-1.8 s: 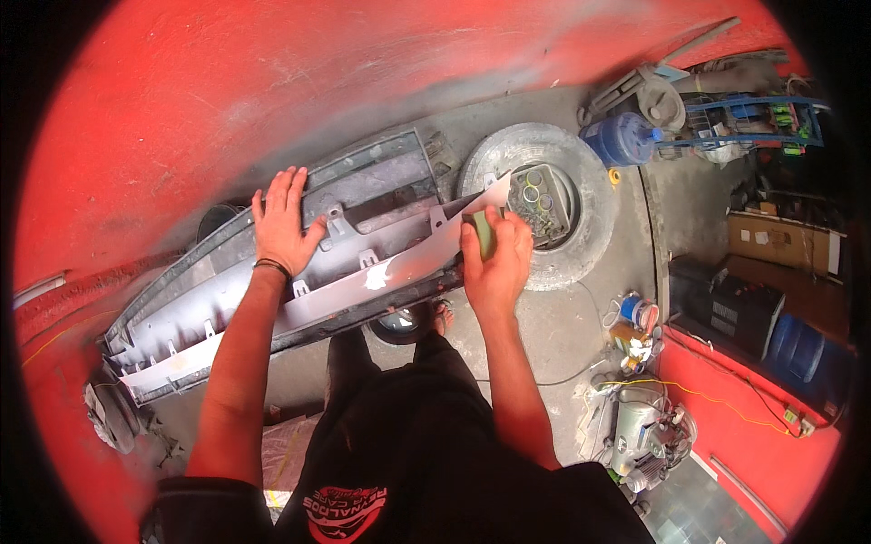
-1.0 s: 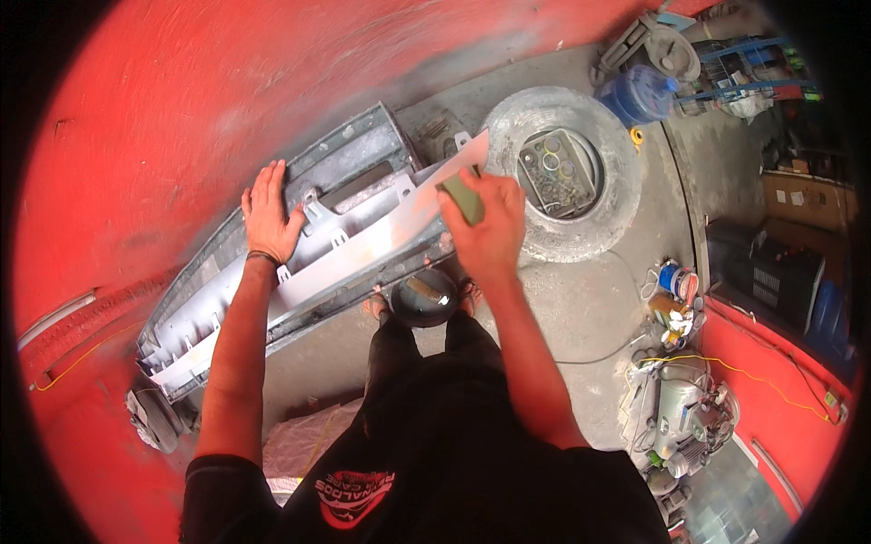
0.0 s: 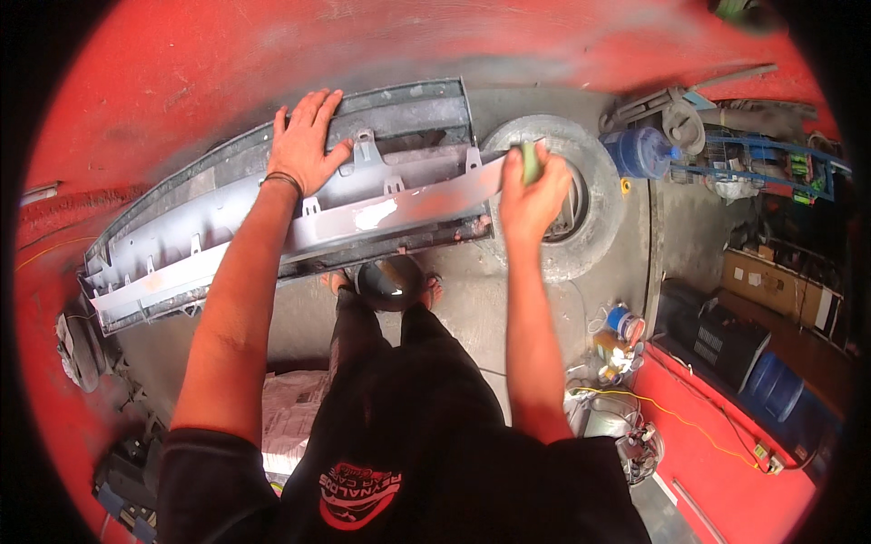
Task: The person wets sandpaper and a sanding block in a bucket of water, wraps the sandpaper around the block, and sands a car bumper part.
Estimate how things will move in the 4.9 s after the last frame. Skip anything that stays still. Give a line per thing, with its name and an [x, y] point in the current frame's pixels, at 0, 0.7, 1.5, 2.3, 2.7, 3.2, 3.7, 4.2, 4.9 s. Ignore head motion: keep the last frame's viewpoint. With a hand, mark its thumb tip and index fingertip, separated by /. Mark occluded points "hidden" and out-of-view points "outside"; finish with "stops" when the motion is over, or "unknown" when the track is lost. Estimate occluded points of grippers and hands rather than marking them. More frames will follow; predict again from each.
green sanding block wrapped in sandpaper: [529, 163] [518, 177] [369, 218] [412, 237] [457, 219] [511, 183] [511, 171] [516, 168] [530, 169]
right hand: [506, 163]/[531, 157] [500, 172]/[525, 168] [374, 213]/[400, 202] [410, 222]/[441, 225] [458, 208]/[486, 207] [493, 179]/[512, 160] [492, 170]/[515, 158] [508, 165]/[529, 155] [520, 165]/[535, 154]

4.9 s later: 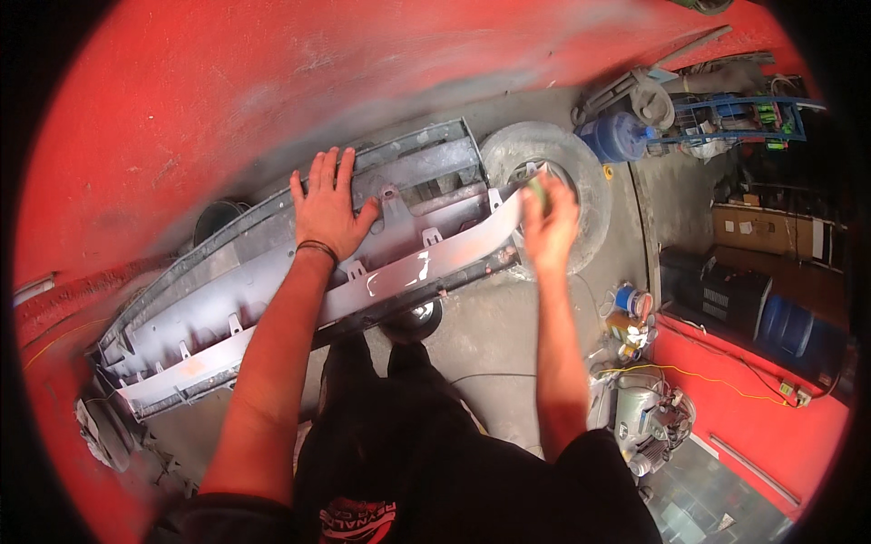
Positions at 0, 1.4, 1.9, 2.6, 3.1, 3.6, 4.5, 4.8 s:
green sanding block wrapped in sandpaper: [538, 194] [408, 265] [475, 245] [412, 272] [401, 275] [514, 244] [538, 191] [531, 202]
left hand: [368, 200]/[348, 150] [371, 194]/[347, 148] [384, 194]/[358, 144] [377, 187]/[350, 139] [374, 182]/[343, 134] [386, 194]/[360, 144] [364, 195]/[344, 146] [355, 199]/[340, 148]
right hand: [528, 193]/[539, 180] [400, 276]/[413, 257] [462, 238]/[486, 236] [406, 269]/[436, 263] [391, 272]/[419, 261] [498, 235]/[526, 233] [522, 195]/[538, 175] [521, 200]/[536, 181]

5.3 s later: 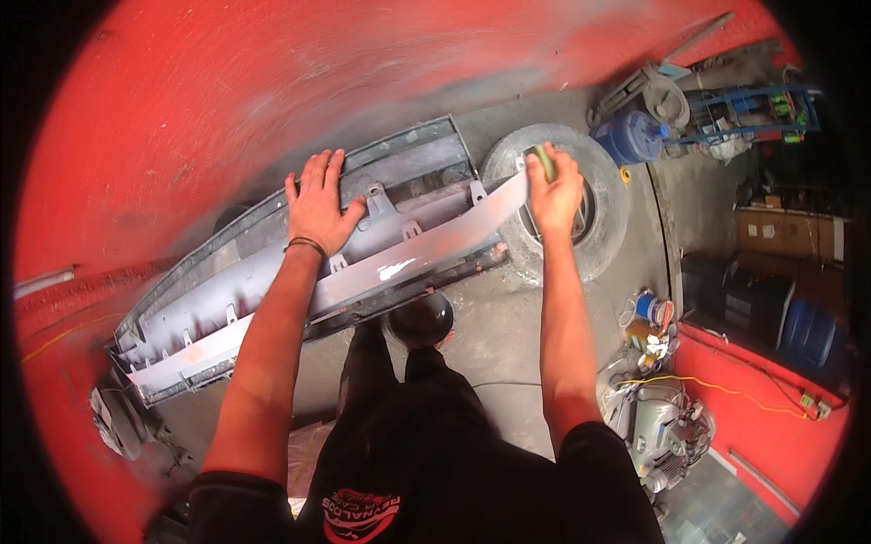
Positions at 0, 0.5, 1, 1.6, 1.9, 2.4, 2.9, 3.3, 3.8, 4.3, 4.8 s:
green sanding block wrapped in sandpaper: [543, 163] [527, 183] [499, 232] [502, 188] [508, 171] [506, 208] [510, 213] [505, 214] [529, 153] [514, 187] [525, 190]
right hand: [528, 164]/[541, 150] [513, 182]/[530, 170] [489, 222]/[506, 204] [482, 188]/[503, 174] [490, 179]/[510, 167] [487, 207]/[508, 192] [499, 203]/[519, 190] [500, 202]/[519, 188] [545, 138]/[529, 136] [534, 170]/[522, 173] [519, 180]/[535, 192]

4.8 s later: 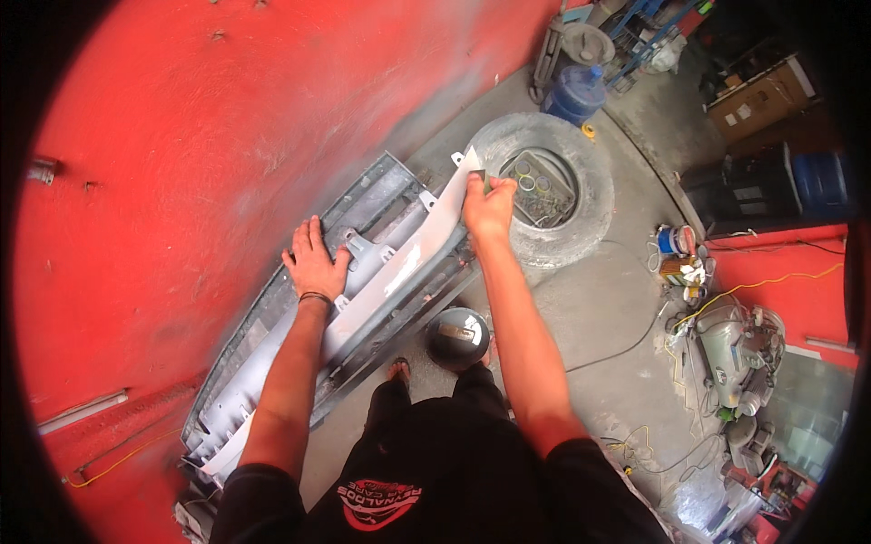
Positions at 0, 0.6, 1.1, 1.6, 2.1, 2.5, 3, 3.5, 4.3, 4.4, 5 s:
green sanding block wrapped in sandpaper: [480, 182] [469, 225] [405, 284] [359, 339] [418, 275] [445, 225] [470, 218] [482, 176] [467, 186] [469, 202] [467, 174]
right hand: [470, 176]/[491, 181] [454, 220]/[479, 223] [391, 276]/[418, 265] [362, 333]/[367, 315] [410, 277]/[417, 256] [431, 228]/[445, 206] [460, 223]/[467, 198] [474, 184]/[477, 162] [461, 195]/[464, 172] [462, 212]/[467, 189] [452, 180]/[469, 164]

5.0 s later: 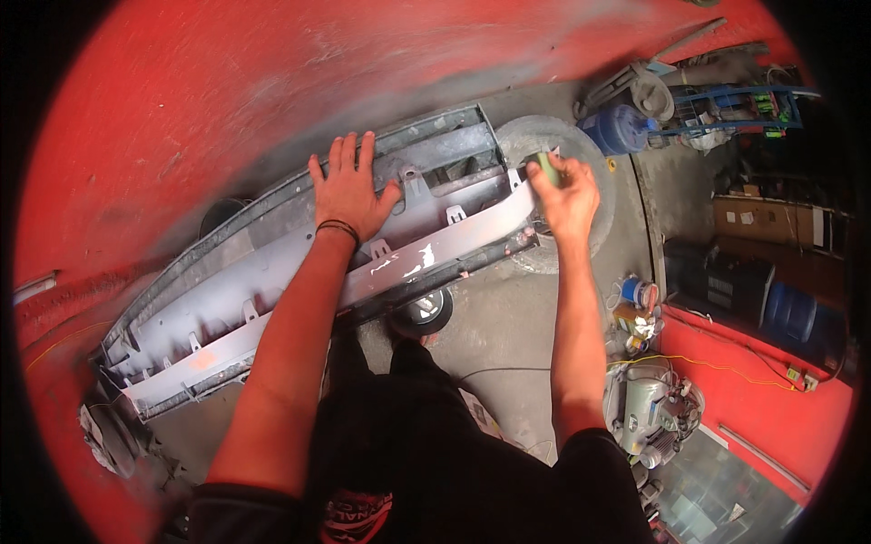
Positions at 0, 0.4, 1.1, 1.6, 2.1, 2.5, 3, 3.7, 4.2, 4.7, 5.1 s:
green sanding block wrapped in sandpaper: [546, 169] [543, 165] [561, 173] [567, 150] [552, 197] [466, 248] [553, 295] [413, 296] [420, 305] [501, 255] [545, 194]
right hand: [532, 168]/[550, 160] [531, 164]/[551, 161] [551, 169]/[569, 166] [557, 143]/[574, 142] [536, 195]/[557, 192] [454, 248]/[479, 233] [583, 297]/[558, 271] [408, 294]/[421, 297] [420, 299]/[421, 298] [486, 256]/[519, 230] [533, 193]/[554, 183]

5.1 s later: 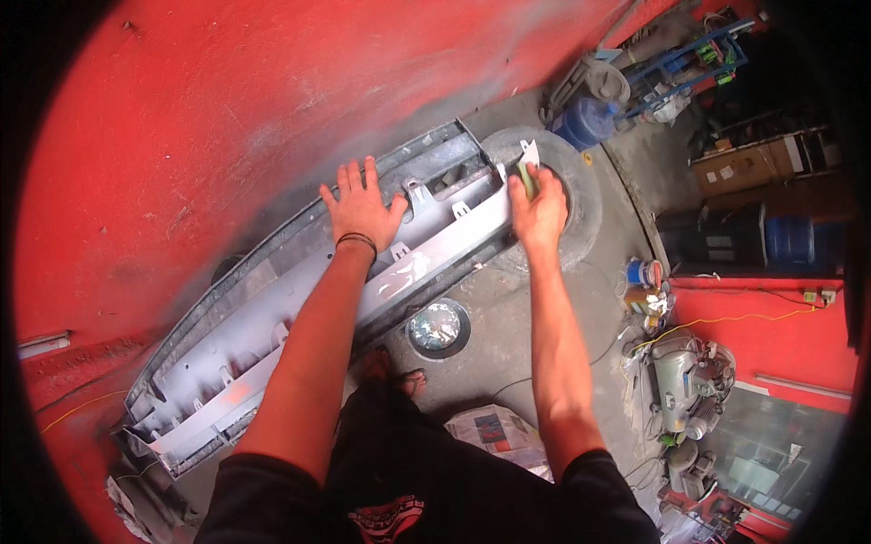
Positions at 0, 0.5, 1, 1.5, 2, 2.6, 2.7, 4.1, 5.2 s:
green sanding block wrapped in sandpaper: [524, 180] [473, 216] [454, 238] [532, 184] [521, 176] [523, 144] [525, 140] [524, 172] [516, 179]
right hand: [513, 180]/[529, 169] [467, 222]/[483, 197] [446, 245]/[458, 218] [511, 190]/[528, 177] [515, 177]/[523, 158] [513, 152]/[521, 135] [514, 148]/[521, 133] [510, 183]/[514, 161] [500, 184]/[513, 173]

